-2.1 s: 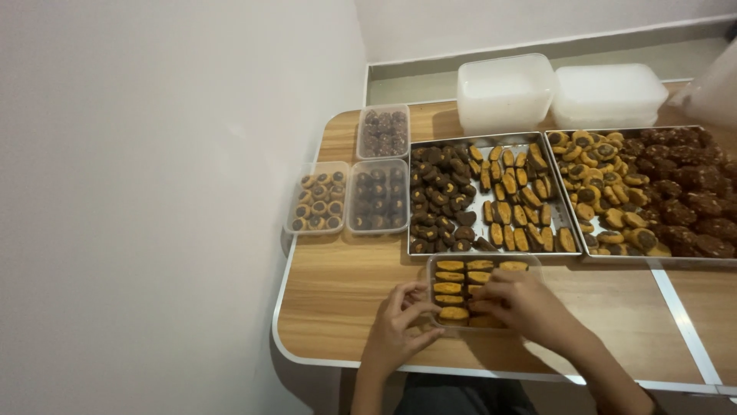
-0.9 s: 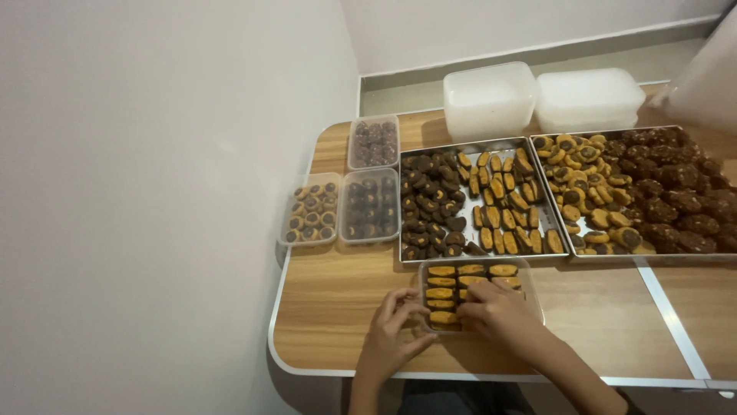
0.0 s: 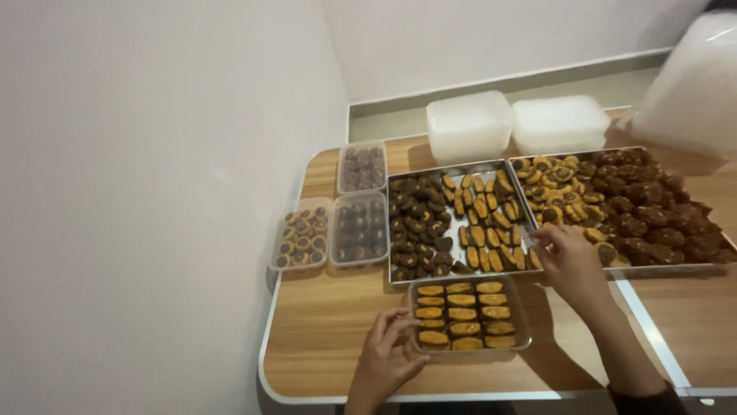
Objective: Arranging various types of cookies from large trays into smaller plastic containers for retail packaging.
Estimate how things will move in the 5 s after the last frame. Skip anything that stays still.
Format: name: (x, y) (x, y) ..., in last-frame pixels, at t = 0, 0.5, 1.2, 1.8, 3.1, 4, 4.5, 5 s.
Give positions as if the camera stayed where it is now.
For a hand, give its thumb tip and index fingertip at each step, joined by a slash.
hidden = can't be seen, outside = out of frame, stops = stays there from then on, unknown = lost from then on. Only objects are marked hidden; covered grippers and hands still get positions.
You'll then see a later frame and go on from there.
right hand: (538, 248)/(531, 240) (508, 228)/(500, 224) (493, 212)/(487, 217) (529, 215)/(523, 218) (485, 345)/(477, 336) (484, 345)/(477, 340) (478, 361)/(471, 330) (480, 358)/(471, 344)

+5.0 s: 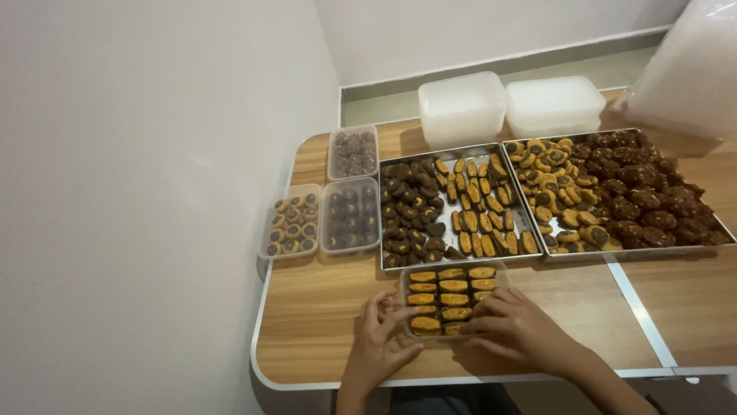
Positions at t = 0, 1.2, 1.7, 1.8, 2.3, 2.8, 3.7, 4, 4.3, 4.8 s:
left hand: (423, 344)/(418, 311) (448, 370)/(448, 327) (448, 371)/(448, 326) (448, 371)/(447, 327) (440, 356)/(423, 300) (430, 340)/(408, 294) (389, 311)/(392, 289) (391, 312)/(394, 291) (394, 314)/(398, 297) (395, 314)/(403, 302)
right hand: (470, 345)/(460, 331) (468, 347)/(460, 320) (476, 349)/(465, 330) (475, 351)/(466, 331) (512, 317)/(501, 296) (488, 322)/(485, 312) (560, 276)/(568, 263) (565, 266)/(567, 265) (578, 264)/(581, 265) (577, 261)/(580, 257)

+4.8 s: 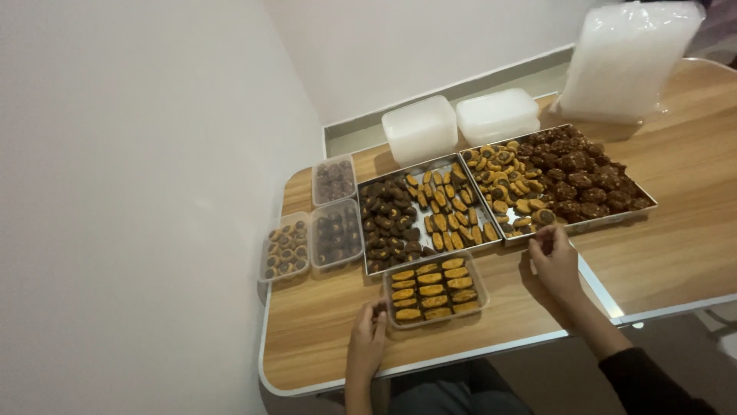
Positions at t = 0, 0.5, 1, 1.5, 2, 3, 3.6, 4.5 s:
oblong golden cookie with chocolate edges: (473, 216) (473, 216) (473, 216) (473, 216) (473, 216) hidden (476, 220) (463, 307)
right hand: (534, 241)/(536, 238) (526, 246)/(531, 241) (531, 246)/(534, 243) (527, 246)/(529, 245) (527, 241)/(528, 239) (483, 214)/(467, 210) (477, 218)/(474, 217) (472, 305)/(472, 303)

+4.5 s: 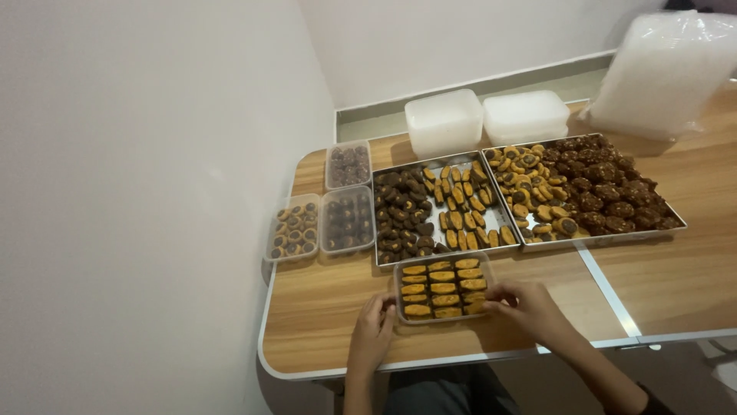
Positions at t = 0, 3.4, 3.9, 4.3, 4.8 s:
clear plastic lid: (525, 110) (522, 104) (525, 82) (510, 159) (451, 290)
right hand: (484, 306)/(484, 304) (522, 127)/(521, 122) (523, 112)/(521, 106) (529, 215)/(510, 202) (464, 353)/(462, 341)

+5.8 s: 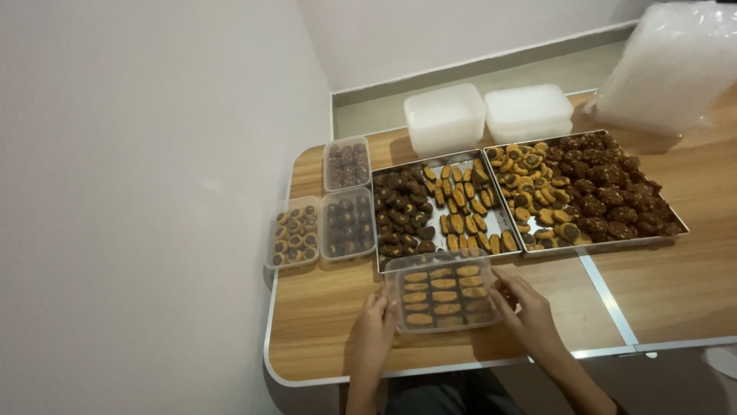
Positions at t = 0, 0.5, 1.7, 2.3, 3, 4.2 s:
clear plastic lid: (441, 292) (452, 313) (448, 294) (446, 299) stops
left hand: (394, 299)/(395, 297) (400, 335)/(399, 329) (398, 300)/(401, 288) (395, 302)/(389, 284) (437, 293)/(419, 262) (433, 294)/(399, 268)
right hand: (493, 297)/(492, 266) (516, 318)/(521, 296) (496, 288)/(494, 274) (491, 290)/(499, 267) (440, 295)/(449, 258) (456, 290)/(469, 255)

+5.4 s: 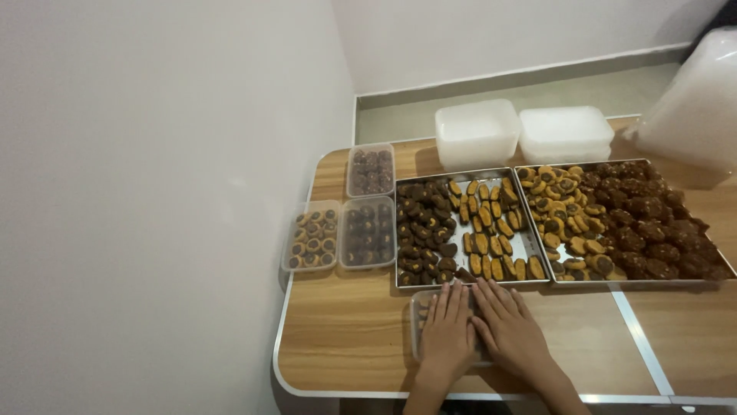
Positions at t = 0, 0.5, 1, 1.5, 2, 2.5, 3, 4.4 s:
clear plastic container of oblong cookies: (463, 327) (463, 329) (464, 327) (464, 328) (464, 328) (464, 326) (467, 340) (451, 355)
clear plastic lid: (463, 324) (463, 325) (464, 323) (464, 324) (464, 325) (464, 324) (467, 338) (451, 352)
left hand: (473, 320)/(466, 287) (474, 321)/(464, 287) (466, 315)/(426, 285) (454, 318)/(427, 286) (444, 318)/(428, 287) (413, 323)/(409, 316) (417, 340)/(413, 344) (415, 381)/(412, 383)
right hand: (473, 321)/(473, 286) (473, 323)/(476, 285) (475, 321)/(486, 283) (477, 320)/(486, 283) (479, 323)/(488, 284) (514, 320)/(516, 311) (518, 345)/(516, 339) (501, 316)/(484, 322)

